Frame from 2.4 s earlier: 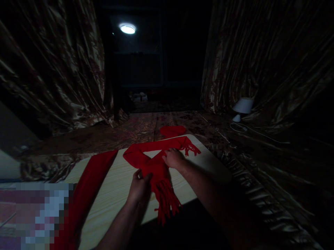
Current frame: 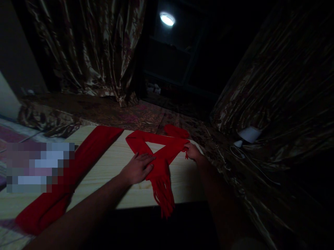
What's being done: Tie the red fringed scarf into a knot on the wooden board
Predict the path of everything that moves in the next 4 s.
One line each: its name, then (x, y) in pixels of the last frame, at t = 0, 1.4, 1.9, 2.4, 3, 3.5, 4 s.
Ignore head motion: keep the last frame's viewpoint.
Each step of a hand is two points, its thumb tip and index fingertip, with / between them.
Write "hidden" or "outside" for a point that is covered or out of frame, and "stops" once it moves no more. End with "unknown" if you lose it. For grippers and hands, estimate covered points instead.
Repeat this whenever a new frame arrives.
right hand: (186, 151)/(182, 149) (198, 156)/(196, 155) (199, 157)/(196, 156) (198, 160)/(197, 161) (188, 158)/(190, 154) (191, 156)/(194, 154) (203, 160)/(198, 157)

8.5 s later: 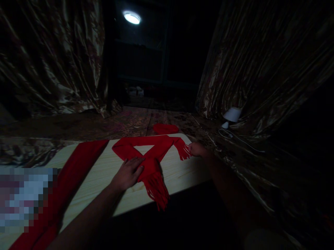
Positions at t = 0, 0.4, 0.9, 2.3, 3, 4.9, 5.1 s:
left hand: (142, 167)/(144, 159) (141, 165)/(143, 157) (125, 160)/(125, 158) (123, 167)/(124, 164) (124, 167)/(125, 164) (129, 168)/(130, 163) (127, 168)/(127, 164)
right hand: (191, 150)/(190, 152) (179, 152)/(177, 153) (170, 160)/(168, 160) (172, 158)/(171, 158) (171, 159)/(171, 159) (201, 145)/(201, 144) (210, 136)/(211, 136)

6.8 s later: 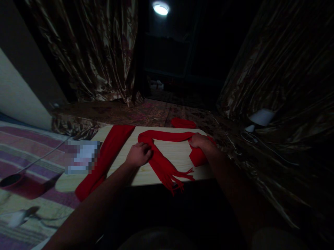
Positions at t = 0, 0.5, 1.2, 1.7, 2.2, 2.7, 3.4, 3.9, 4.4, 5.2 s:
red fringed scarf: (166, 136) (169, 137) (167, 127) (163, 128) (164, 127) (162, 128) (161, 130) (159, 131) (162, 132) (167, 132)
left hand: (151, 150)/(150, 149) (159, 139)/(157, 133) (165, 132)/(171, 138) (158, 128)/(158, 134) (164, 130)/(161, 133) (168, 134)/(161, 134) (165, 136)/(161, 136) (167, 138)/(164, 138) (162, 134)/(162, 135) (162, 126)/(170, 122)
right hand: (189, 142)/(193, 141) (182, 130)/(177, 123) (176, 135)/(172, 132) (173, 134)/(171, 133) (171, 134)/(171, 135) (172, 135)/(171, 135) (171, 139)/(169, 139) (172, 139)/(169, 139) (171, 143)/(168, 144) (176, 133)/(174, 130)

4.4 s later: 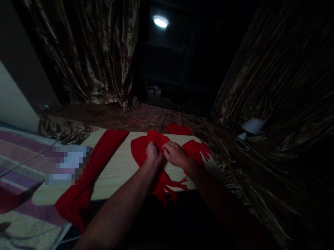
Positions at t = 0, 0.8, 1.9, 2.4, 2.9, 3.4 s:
red fringed scarf: (157, 138) (162, 139) (170, 119) (171, 111) (161, 114) (171, 126)
left hand: (156, 141)/(156, 142) (156, 132)/(165, 129) (169, 113)/(167, 118) (179, 104)/(176, 109) (161, 77)/(160, 85) (133, 88)/(136, 93)
right hand: (166, 150)/(163, 151) (170, 140)/(168, 137) (171, 129)/(170, 127) (162, 134)/(163, 124) (155, 145)/(153, 143) (194, 144)/(188, 141)

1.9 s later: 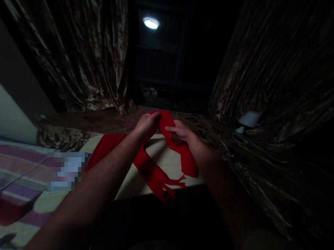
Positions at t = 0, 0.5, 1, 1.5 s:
red fringed scarf: (163, 119) (162, 111) (152, 115) (164, 126)
left hand: (162, 114)/(160, 118) (168, 104)/(166, 109) (147, 80)/(148, 88) (124, 93)/(127, 97)
right hand: (164, 129)/(164, 127) (156, 135)/(156, 125) (150, 146)/(149, 144) (188, 142)/(183, 139)

